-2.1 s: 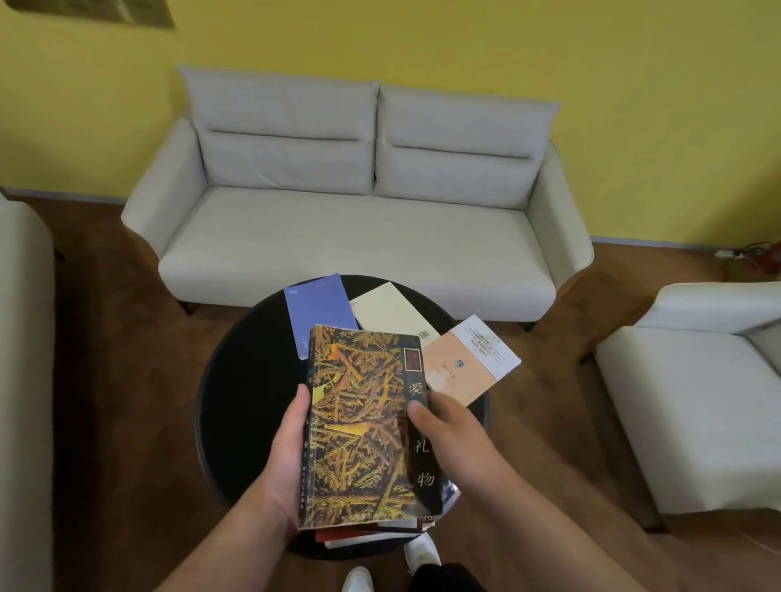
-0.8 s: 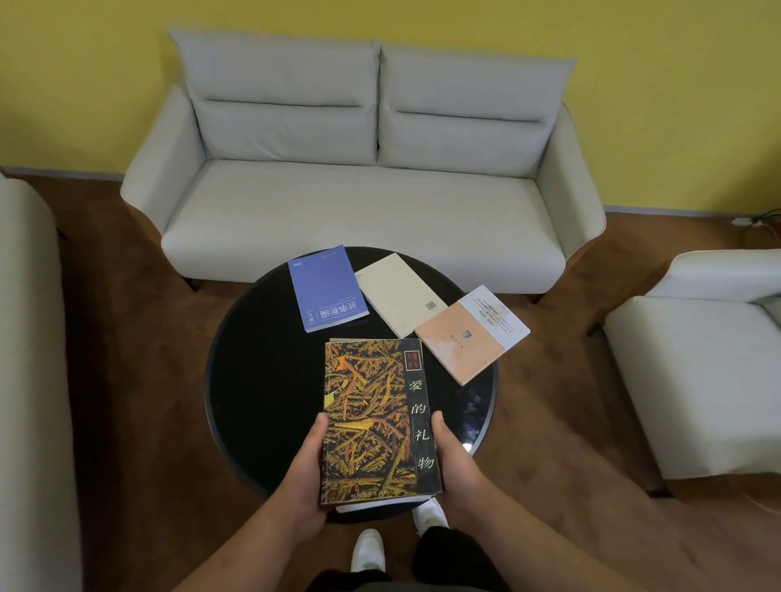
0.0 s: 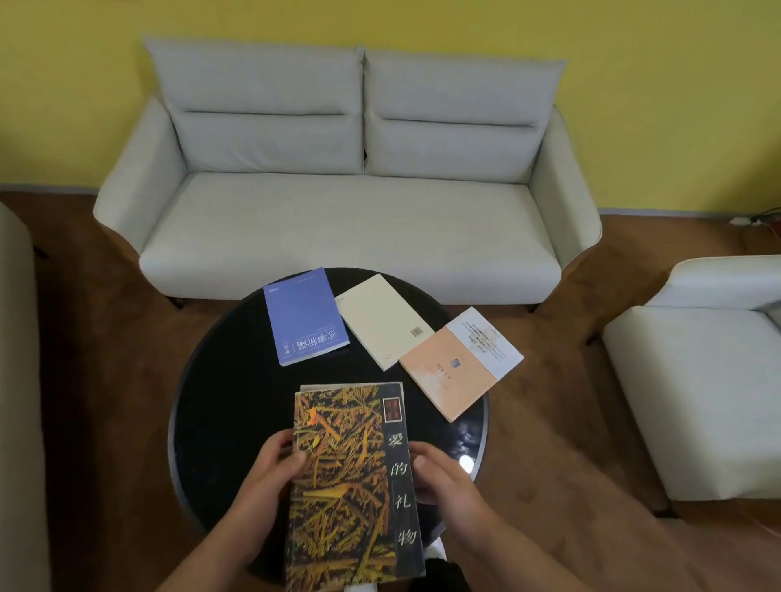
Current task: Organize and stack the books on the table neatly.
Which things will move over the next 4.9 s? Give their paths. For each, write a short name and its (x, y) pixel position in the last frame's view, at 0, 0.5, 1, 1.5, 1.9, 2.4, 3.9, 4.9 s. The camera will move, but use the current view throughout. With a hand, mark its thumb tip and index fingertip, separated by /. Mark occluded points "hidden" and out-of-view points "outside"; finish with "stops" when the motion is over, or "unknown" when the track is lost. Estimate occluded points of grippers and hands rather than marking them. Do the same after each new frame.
black book with yellow straw pattern: (353, 485) (356, 468) (356, 468) (356, 468) (356, 468) (356, 468) hidden hidden
blue book: (305, 316) (306, 311) (303, 317) (278, 346) (226, 407) (216, 477) (350, 485) outside
peach and white book: (461, 363) (460, 363) (470, 373) (478, 389) (473, 414) (458, 413) (495, 404) (462, 442)
left hand: (304, 448)/(302, 438) (311, 339)/(291, 350) (311, 354)/(285, 361) (267, 381)/(240, 378) (209, 459)/(197, 452) (195, 541)/(194, 533) (319, 524)/(296, 506) (361, 431)/(365, 458)
right hand: (411, 451)/(397, 453) (452, 380)/(482, 394) (472, 405)/(487, 404) (483, 425)/(503, 413) (489, 443)/(504, 423) (481, 438)/(485, 414) (533, 427)/(534, 400) (533, 342)/(546, 283)

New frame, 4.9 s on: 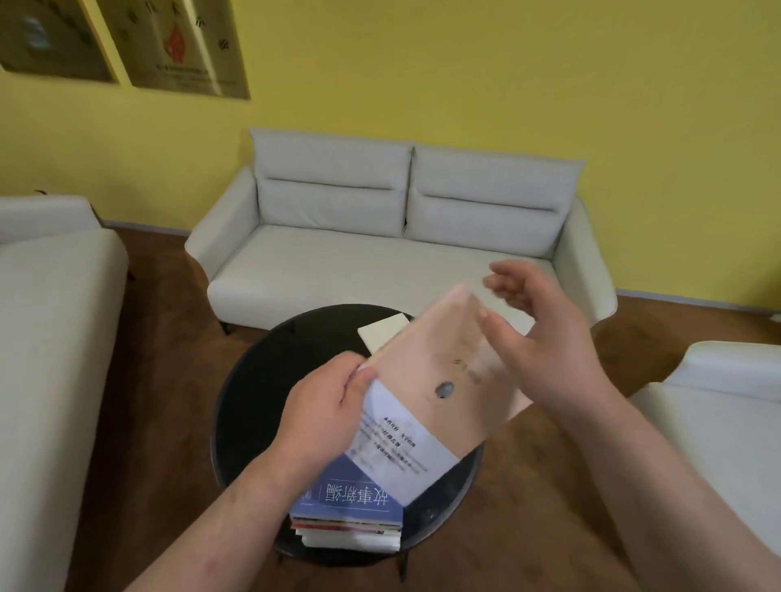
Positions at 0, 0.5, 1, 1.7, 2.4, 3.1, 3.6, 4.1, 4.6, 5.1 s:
peach and white book: (437, 397) (368, 457) (362, 456) (360, 482) stops
cream book titled Hesitation: (382, 332) (382, 332) (382, 332) (382, 332) (400, 348) (452, 350) (380, 399) (356, 419) (360, 443) (355, 444)
left hand: (369, 364)/(369, 389) (316, 440)/(310, 434) (323, 427)/(328, 405) (404, 371)/(383, 377) (405, 368)/(379, 385) (397, 375)/(387, 376) (374, 372)/(390, 377) (330, 416)/(345, 394) (325, 408)/(322, 402) (325, 409)/(319, 389)
right hand: (476, 311)/(481, 274) (402, 445)/(398, 446) (390, 434)/(388, 419) (429, 414)/(426, 417) (412, 370)/(436, 362) (481, 357)/(486, 356) (393, 455)/(389, 423) (396, 515)/(414, 444) (413, 461)/(421, 461) (394, 440)/(399, 429)

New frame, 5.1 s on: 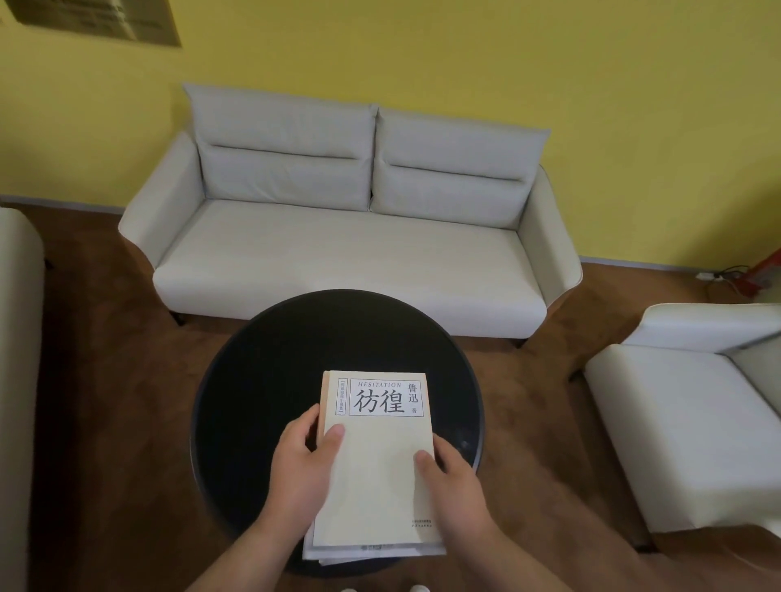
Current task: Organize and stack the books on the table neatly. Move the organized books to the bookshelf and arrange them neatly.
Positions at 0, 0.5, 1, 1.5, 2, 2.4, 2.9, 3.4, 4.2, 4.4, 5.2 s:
peach and white book: (366, 552) (368, 555) (379, 559) (422, 554) (440, 545) outside hidden hidden hidden hidden hidden
cream book titled Hesitation: (376, 458) (376, 459) (380, 456) (410, 456) (421, 453) (374, 502) outside outside hidden hidden hidden
left hand: (337, 422)/(325, 398) (334, 425)/(325, 412) (353, 463)/(344, 449) (394, 457)/(373, 440) (376, 445)/(366, 454) (339, 520)/(326, 487) outside unknown
right hand: (415, 446)/(415, 431) (415, 450)/(411, 440) (405, 439)/(398, 436) (425, 431)/(404, 437) (439, 425)/(417, 431) (398, 456)/(366, 444) outside outside unknown

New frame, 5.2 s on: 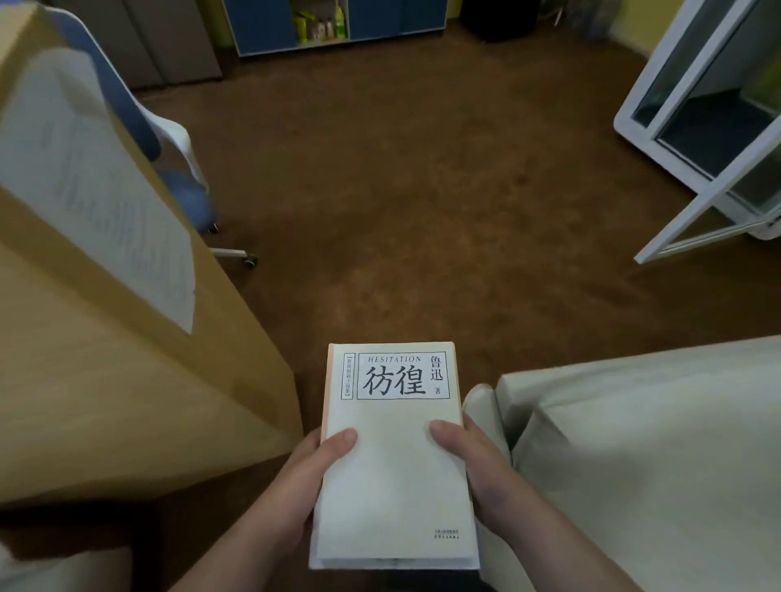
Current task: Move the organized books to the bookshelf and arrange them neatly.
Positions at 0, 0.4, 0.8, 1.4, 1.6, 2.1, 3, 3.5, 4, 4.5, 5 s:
cream book titled Hesitation: (394, 452) (410, 292) (371, 197) (302, 126) (281, 109) (204, 111) outside outside outside outside outside
left hand: (356, 438)/(368, 432) (380, 282)/(387, 294) (346, 191)/(349, 210) (284, 120)/(283, 141) (263, 113)/(265, 136) (190, 114)/(197, 146) outside outside outside outside outside
right hand: (425, 427)/(417, 403) (435, 276)/(427, 271) (387, 176)/(386, 190) (315, 113)/(313, 128) (292, 96)/(284, 108) (207, 101)/(203, 120) outside outside outside outside outside

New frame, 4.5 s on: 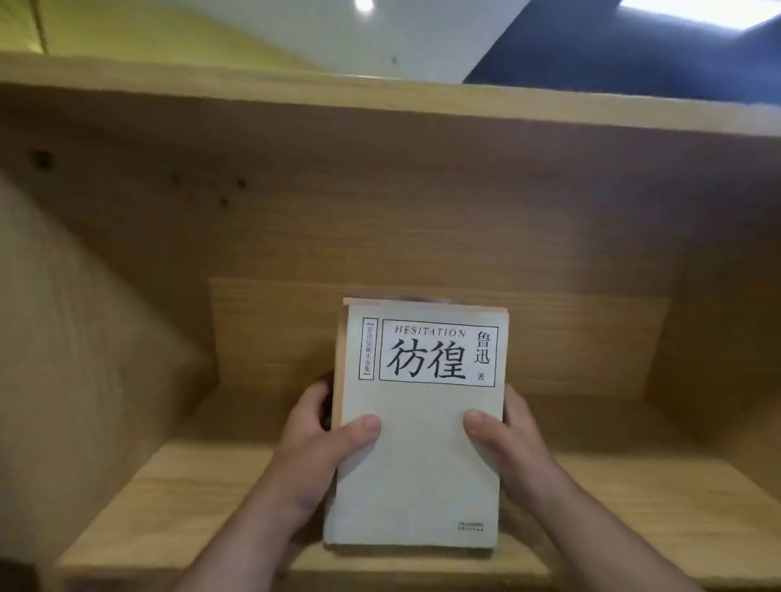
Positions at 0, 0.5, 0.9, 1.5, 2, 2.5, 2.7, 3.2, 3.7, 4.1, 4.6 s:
black book with yellow straw pattern: hidden hidden (385, 439) (312, 424) (243, 389) (215, 385) (213, 385) (192, 377) (215, 366) (206, 371) (206, 371)
blue book: hidden hidden (369, 449) (290, 429) (225, 392) (196, 391) (195, 391) (172, 381) (180, 376) stops
peach and white book: hidden hidden (352, 453) (272, 427) (208, 389) (176, 390) (175, 390) (151, 379) stops
cream book titled Hesitation: (417, 425) (414, 444) (326, 457) (254, 440) (192, 395) (162, 398) (161, 398) (136, 388) stops
bunch of red, white and dark books: hidden (423, 306) (412, 424) (350, 413) (281, 380) (253, 375) (252, 370) (232, 360) (249, 350) (248, 353) (247, 361)
left hand: (378, 436)/(360, 390) (380, 451)/(355, 403) (308, 442)/(304, 408) (299, 471)/(281, 417) (229, 428)/(227, 384) (173, 447)/(114, 376) (89, 395)/(15, 352) (30, 411)/(47, 374) (29, 411)/(45, 379) (32, 409)/(45, 386) (27, 416)/(41, 380)
right hand: (458, 425)/(449, 383) (435, 442)/(457, 356) (407, 445)/(406, 375) (330, 464)/(334, 409) (263, 437)/(276, 380) (255, 433)/(278, 362) (233, 446)/(273, 357) (182, 433)/(250, 345) (225, 416)/(271, 336) (218, 408)/(268, 338) (234, 396)/(270, 338)

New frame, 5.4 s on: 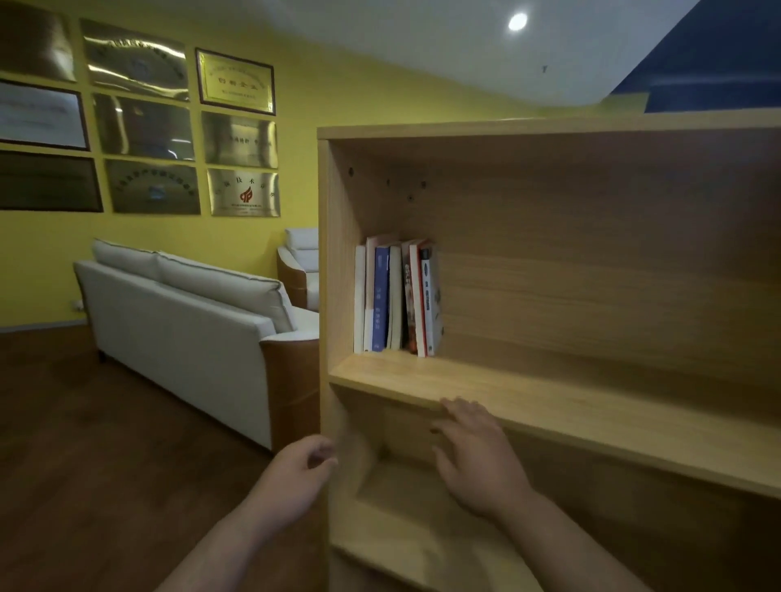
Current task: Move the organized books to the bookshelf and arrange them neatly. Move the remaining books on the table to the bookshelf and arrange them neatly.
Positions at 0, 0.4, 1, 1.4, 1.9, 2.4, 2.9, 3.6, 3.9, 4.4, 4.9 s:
left hand: (335, 456)/(342, 447) outside outside outside outside (91, 421)/(87, 438) (181, 349)/(184, 359) (238, 321)/(237, 325) (291, 309)/(290, 315) (343, 294)/(341, 298) (384, 280)/(383, 284)
right hand: (430, 447)/(426, 417) outside outside outside (264, 491)/(250, 500) (253, 418)/(249, 427) (284, 381)/(282, 385) (318, 354)/(322, 363) (355, 336)/(355, 340) (409, 309)/(412, 316) (435, 292)/(434, 294)

